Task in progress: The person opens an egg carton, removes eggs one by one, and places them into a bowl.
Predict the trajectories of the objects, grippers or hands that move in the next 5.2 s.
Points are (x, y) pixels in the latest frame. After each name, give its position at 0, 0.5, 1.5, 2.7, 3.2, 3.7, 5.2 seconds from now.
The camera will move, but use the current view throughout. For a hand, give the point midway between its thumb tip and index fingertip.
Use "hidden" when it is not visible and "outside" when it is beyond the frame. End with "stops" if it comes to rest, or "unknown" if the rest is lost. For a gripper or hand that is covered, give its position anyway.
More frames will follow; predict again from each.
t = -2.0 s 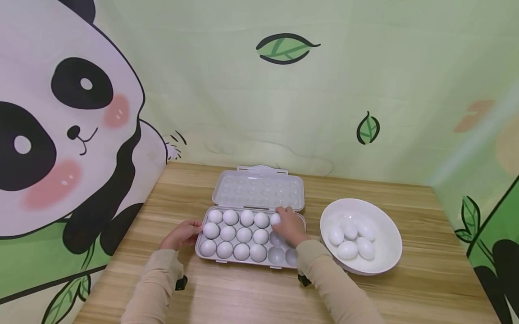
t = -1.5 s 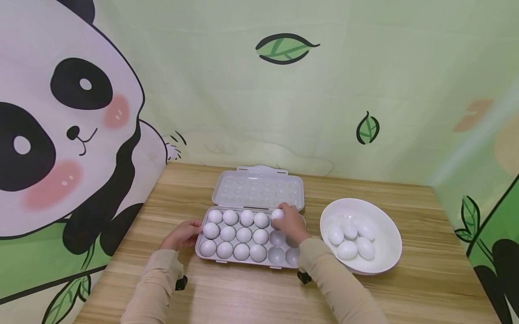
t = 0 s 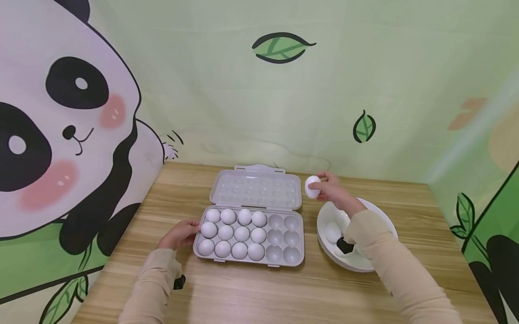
white egg: (313, 186) (336, 195) (346, 207) (345, 213) (346, 215) (346, 216) hidden
right hand: (305, 181) (325, 190) (336, 204) (336, 210) (337, 213) (336, 214) (279, 212)

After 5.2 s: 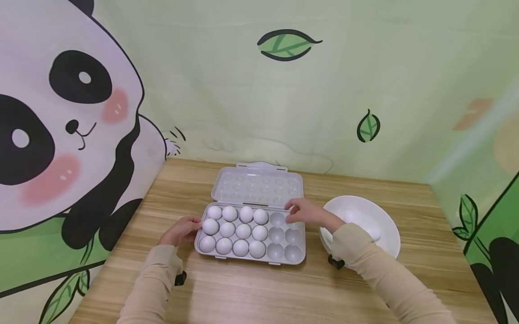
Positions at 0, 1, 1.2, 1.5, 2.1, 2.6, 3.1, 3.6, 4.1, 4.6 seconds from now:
white egg: (257, 249) (257, 249) (256, 249) (254, 249) (252, 248) (252, 247) (255, 239) (257, 221) (278, 199) (314, 183)
right hand: (281, 211) (254, 240) (253, 242) (254, 244) (252, 244) (253, 243) (252, 232) (258, 214) (278, 193) (309, 179)

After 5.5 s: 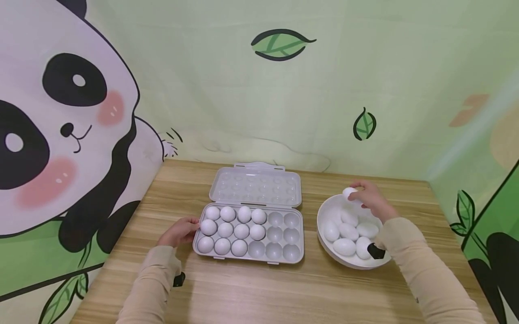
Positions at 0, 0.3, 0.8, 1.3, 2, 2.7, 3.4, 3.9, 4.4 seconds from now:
white egg: (351, 195) (355, 201) (358, 209) (359, 212) (358, 215) (356, 216) (353, 216) stops
right hand: (339, 189) (343, 196) (348, 203) (349, 208) (348, 209) (347, 210) (344, 214) (343, 216) (341, 218)

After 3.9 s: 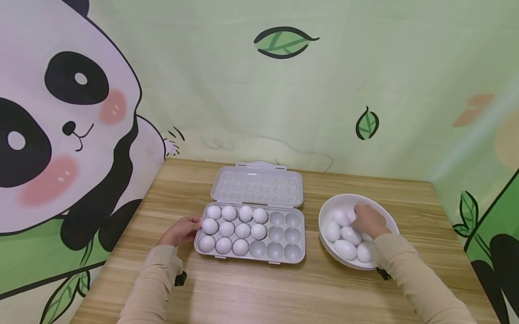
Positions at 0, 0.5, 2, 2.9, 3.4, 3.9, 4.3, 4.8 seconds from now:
white egg: (259, 231) (259, 231) (259, 231) (258, 231) (263, 224) (278, 208) (303, 199) (333, 201)
right hand: (345, 216) (343, 218) (262, 221) (255, 227) (258, 221) (271, 203) (295, 194) (322, 194)

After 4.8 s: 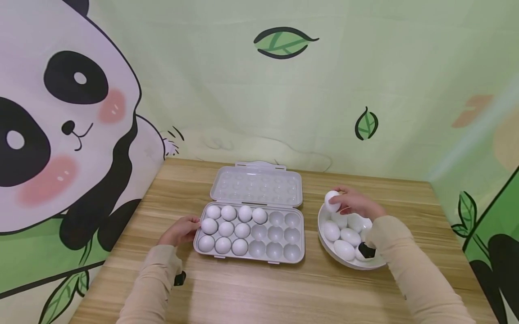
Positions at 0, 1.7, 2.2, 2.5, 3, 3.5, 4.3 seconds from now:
white egg: (332, 201) (364, 212) (364, 214) (364, 214) hidden hidden hidden
right hand: (321, 194) (352, 209) (353, 210) (353, 211) (353, 212) (351, 213) (348, 209)

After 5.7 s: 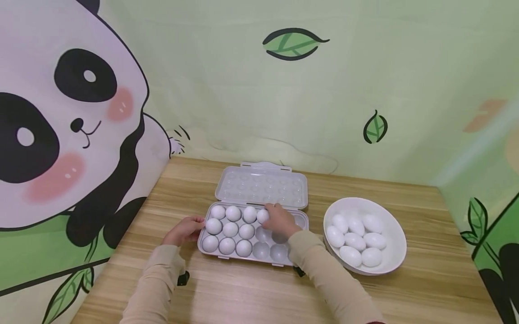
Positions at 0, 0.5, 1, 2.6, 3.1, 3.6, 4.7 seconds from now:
white egg: (264, 216) (264, 216) (268, 211) (333, 193) (348, 199) (351, 206) (347, 209)
right hand: (261, 212) (260, 213) (264, 207) (324, 190) (337, 197) (341, 203) (337, 205)

